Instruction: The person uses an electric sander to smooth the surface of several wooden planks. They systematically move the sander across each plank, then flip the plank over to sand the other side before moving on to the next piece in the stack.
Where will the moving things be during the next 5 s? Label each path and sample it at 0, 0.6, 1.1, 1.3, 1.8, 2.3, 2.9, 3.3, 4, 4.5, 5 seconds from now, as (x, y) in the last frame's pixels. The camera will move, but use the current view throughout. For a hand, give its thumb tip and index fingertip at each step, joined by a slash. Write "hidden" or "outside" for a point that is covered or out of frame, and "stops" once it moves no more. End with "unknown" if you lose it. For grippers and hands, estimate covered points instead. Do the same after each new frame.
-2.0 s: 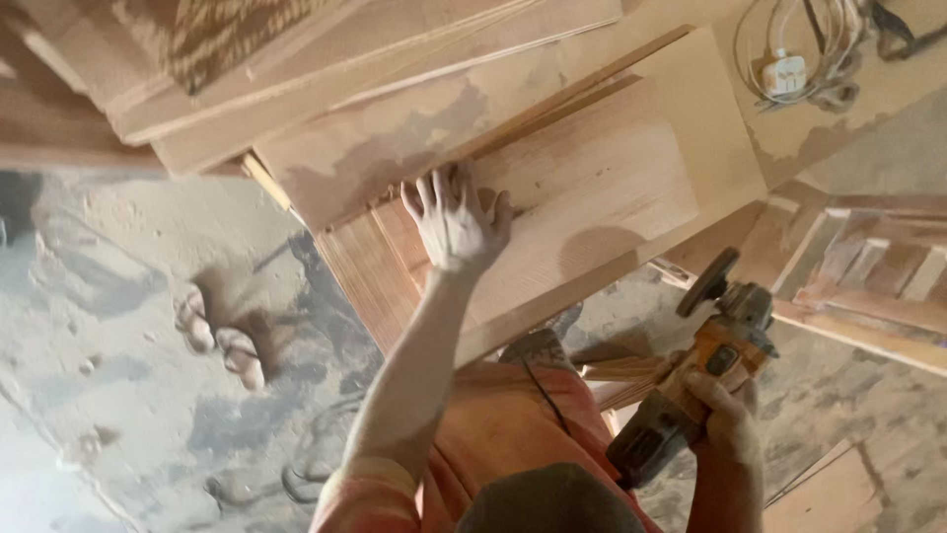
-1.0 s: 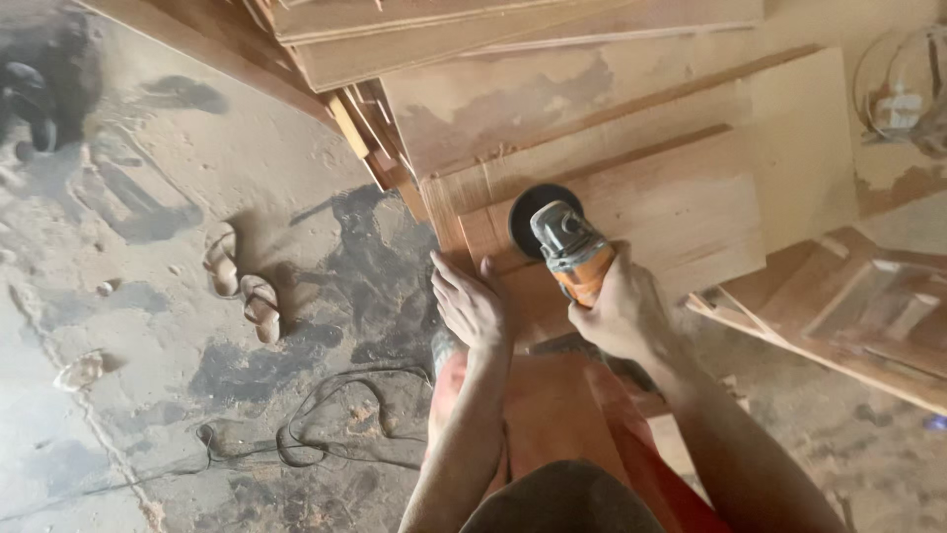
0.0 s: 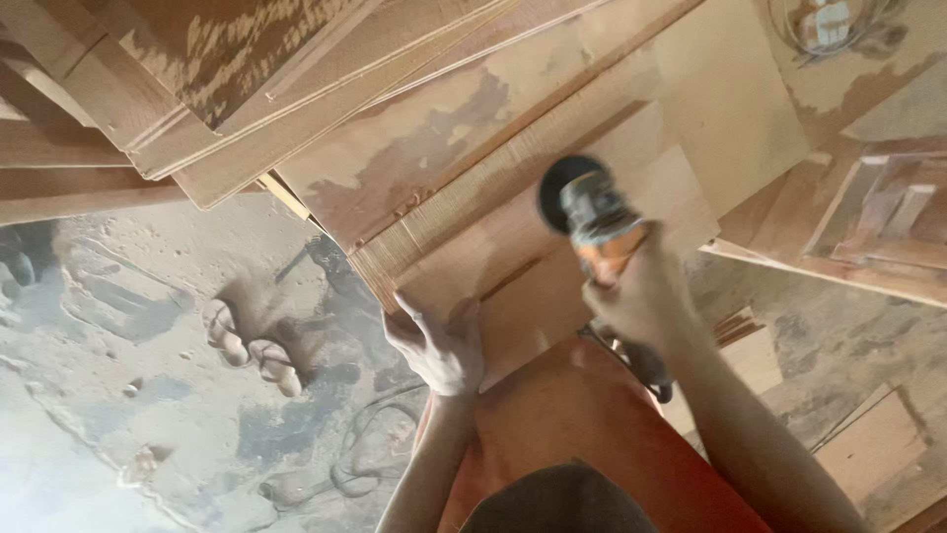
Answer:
orange and grey electric disc sander: (604, 240) (654, 225) (708, 169) (658, 186) (686, 170) (528, 251) (657, 171) (517, 281) (690, 130) (575, 237) (662, 194)
wooden plank with dark streak: (550, 249) (540, 252) (542, 246) (540, 244) (538, 246) (544, 245) (533, 242) (533, 234) (537, 235) (540, 233) (522, 217)
left hand: (476, 300)/(396, 290) (465, 305)/(396, 294) (469, 308)/(396, 295) (468, 310)/(394, 295) (473, 312)/(397, 296) (476, 305)/(391, 292) (487, 310)/(386, 292) (486, 312)/(384, 296) (484, 308)/(385, 292) (483, 309)/(386, 292) (459, 294)/(415, 267)
right hand: (597, 285)/(638, 235) (642, 264)/(688, 218) (676, 199)/(716, 166) (641, 218)/(694, 173) (664, 203)/(717, 153) (523, 291)/(555, 236) (625, 209)/(681, 162) (527, 314)/(550, 264) (651, 169)/(703, 124) (585, 280)/(612, 221) (650, 228)/(697, 175)

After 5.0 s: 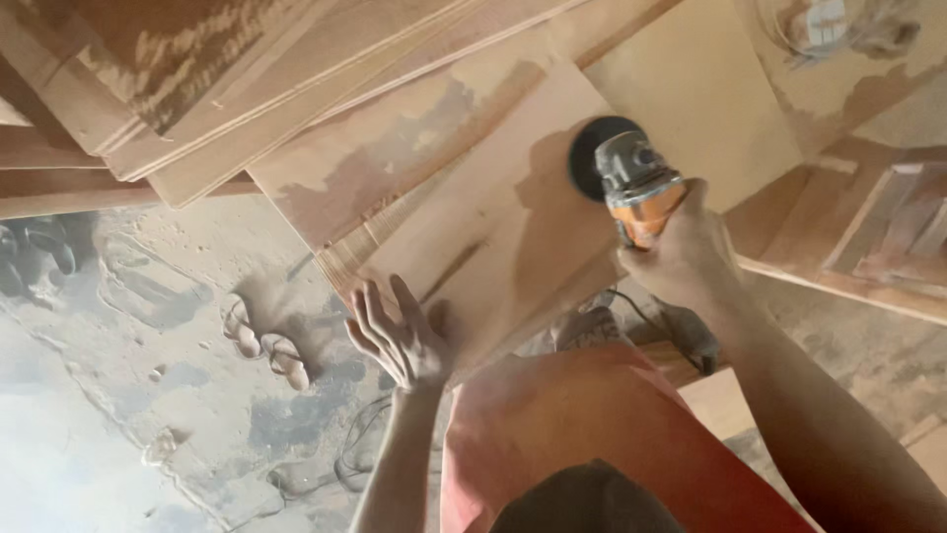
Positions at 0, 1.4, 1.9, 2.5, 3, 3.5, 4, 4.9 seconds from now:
orange and grey electric disc sander: (644, 201) (582, 322) (659, 274) (601, 253) (665, 230) (709, 162) (670, 161) (695, 200)
wooden plank with dark streak: (503, 222) (539, 222) (542, 228) (544, 215) (541, 215) (538, 211) (539, 205) (534, 204)
left hand: (441, 297)/(389, 269) (458, 202)/(439, 165) (473, 229)/(447, 188) (463, 221)/(441, 182) (460, 218)/(445, 185) (456, 216)/(439, 178) (455, 212)/(440, 175) (469, 223)/(436, 172)
right hand: (630, 237)/(682, 182) (559, 358)/(619, 298) (648, 332)/(700, 264) (589, 304)/(637, 252) (643, 280)/(707, 210) (679, 204)/(755, 142) (658, 213)/(716, 147) (677, 254)/(739, 188)

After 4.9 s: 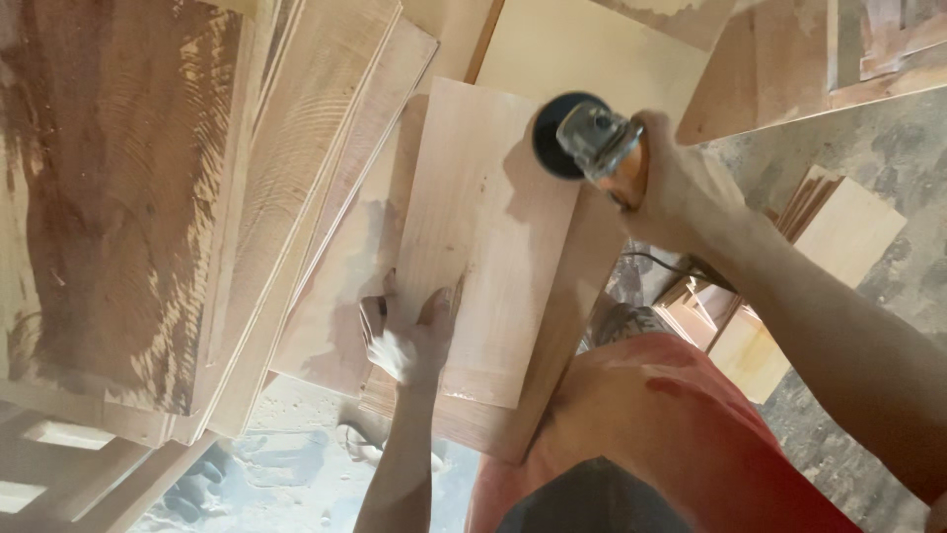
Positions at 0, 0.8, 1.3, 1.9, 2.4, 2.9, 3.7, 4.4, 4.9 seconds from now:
orange and grey electric disc sander: (611, 158) (627, 159) (584, 269) (578, 335) (551, 337) (537, 330) (591, 247) (699, 239) (773, 232)
wooden plank with dark streak: (487, 244) (482, 242) (484, 240) (485, 249) (490, 255) (489, 258) (482, 261) (454, 284) (467, 366)
left hand: (445, 295)/(391, 276) (440, 293)/(385, 274) (420, 292)/(385, 274) (402, 299)/(381, 279) (395, 300)/(382, 278) (393, 300)/(391, 287) (394, 307)/(386, 289) (398, 358)/(382, 348) (493, 438)/(498, 455)
right hand: (629, 213)/(642, 121) (637, 208)/(655, 128) (595, 311)/(607, 232) (603, 381)/(595, 306) (569, 383)/(576, 308) (574, 379)/(559, 301) (607, 290)/(612, 212) (671, 246)/(692, 190) (790, 254)/(748, 226)

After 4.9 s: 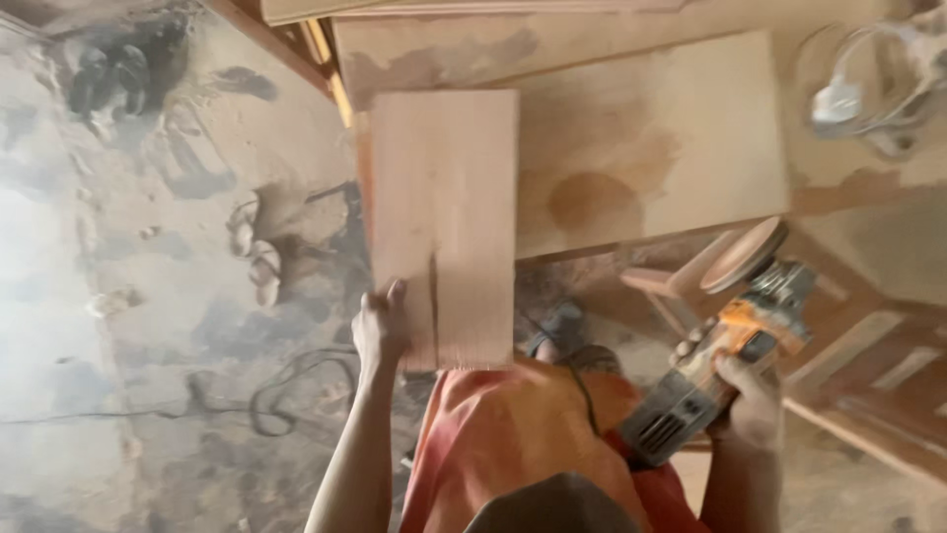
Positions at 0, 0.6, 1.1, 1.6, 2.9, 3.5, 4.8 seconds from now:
orange and grey electric disc sander: (732, 341) (764, 387) (708, 272) (534, 184) (644, 185) (552, 189) (573, 228)
wooden plank with dark streak: (444, 230) (495, 211) (535, 192) (522, 167) (523, 181) (519, 178) (521, 188)
left hand: (402, 285)/(385, 306) (578, 282)/(588, 292) (475, 130)/(453, 86) (429, 149)/(417, 119) (459, 206)/(420, 124) (456, 193)/(417, 121) (441, 190)/(412, 123)
right hand: (727, 361)/(721, 326) (762, 446)/(736, 364) (680, 307)/(685, 279) (524, 222)/(563, 188) (611, 207)/(664, 196) (538, 220)/(576, 205) (539, 260)/(603, 250)

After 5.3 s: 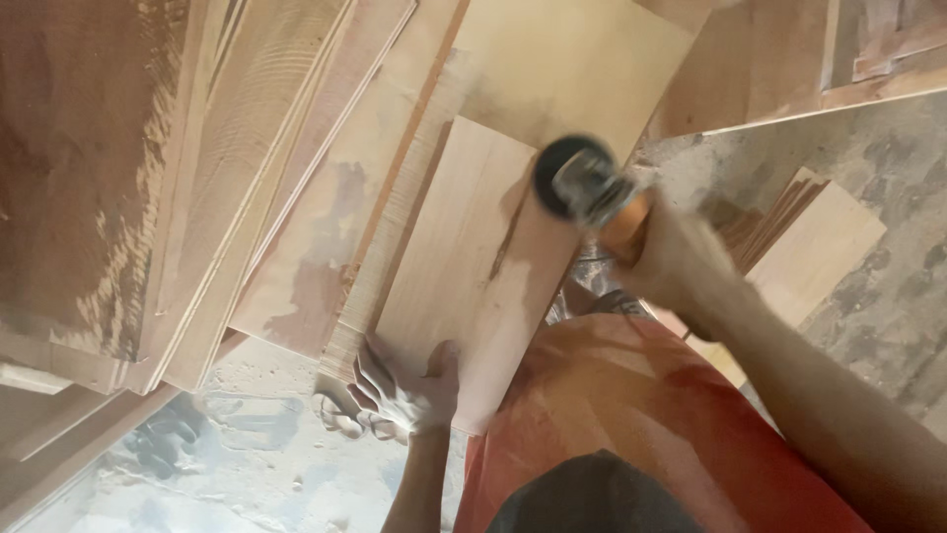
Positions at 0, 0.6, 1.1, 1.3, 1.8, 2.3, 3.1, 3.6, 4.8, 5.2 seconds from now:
orange and grey electric disc sander: (610, 206) (596, 158) (586, 142) (563, 237) (628, 187) (629, 196) (622, 191) (593, 267) (739, 203) (753, 226)
wooden plank with dark streak: (481, 272) (482, 267) (484, 265) (478, 264) (466, 260) (469, 256) (463, 259) (469, 262) (473, 248) (488, 236)
left hand: (449, 335)/(366, 330) (457, 338)/(366, 331) (457, 334)/(368, 326) (439, 332)/(365, 326) (426, 333)/(359, 328) (422, 335)/(358, 329) (421, 334)/(358, 329) (425, 332)/(362, 327) (466, 328)/(354, 310) (466, 334)/(381, 319)
right hand: (623, 273)/(642, 214) (596, 212)/(621, 151) (586, 192)/(616, 126) (585, 299)/(601, 236) (632, 255)/(651, 197) (644, 259)/(658, 198) (638, 254)/(649, 190) (627, 311)/(628, 252) (702, 224)/(726, 177) (721, 244)/(731, 232)

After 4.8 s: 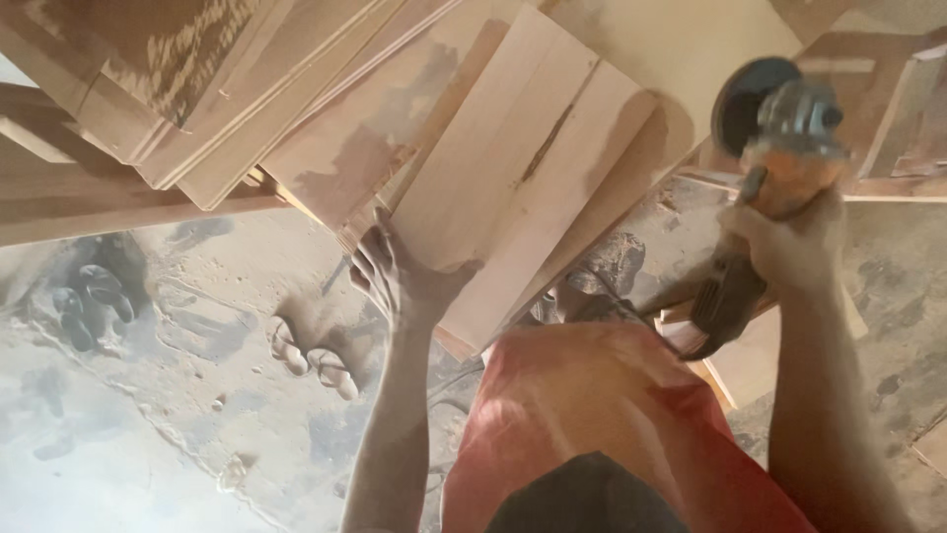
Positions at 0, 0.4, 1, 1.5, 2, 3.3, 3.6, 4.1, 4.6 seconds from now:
orange and grey electric disc sander: (769, 192) (777, 216) (923, 184) (907, 169) (873, 195) (829, 236) (870, 239) (928, 231) (909, 198)
wooden plank with dark streak: (507, 181) (519, 182) (593, 198) (576, 244) (539, 216) (479, 154) (495, 155) (519, 168) (525, 191)
left hand: (474, 260)/(376, 203) (471, 270)/(391, 233) (489, 281)/(490, 262) (534, 338)/(514, 296) (439, 318)/(418, 302) (464, 271)/(463, 255) (434, 280)/(444, 260) (530, 139)/(445, 129) (489, 191)/(432, 186)
right hand: (731, 205)/(763, 168) (743, 228)/(755, 218) (884, 205)/(903, 193) (872, 198)/(918, 150) (835, 227)/(868, 193) (787, 261)/(845, 221) (837, 259)/(853, 237) (884, 273)/(895, 239) (882, 237)/(872, 188)

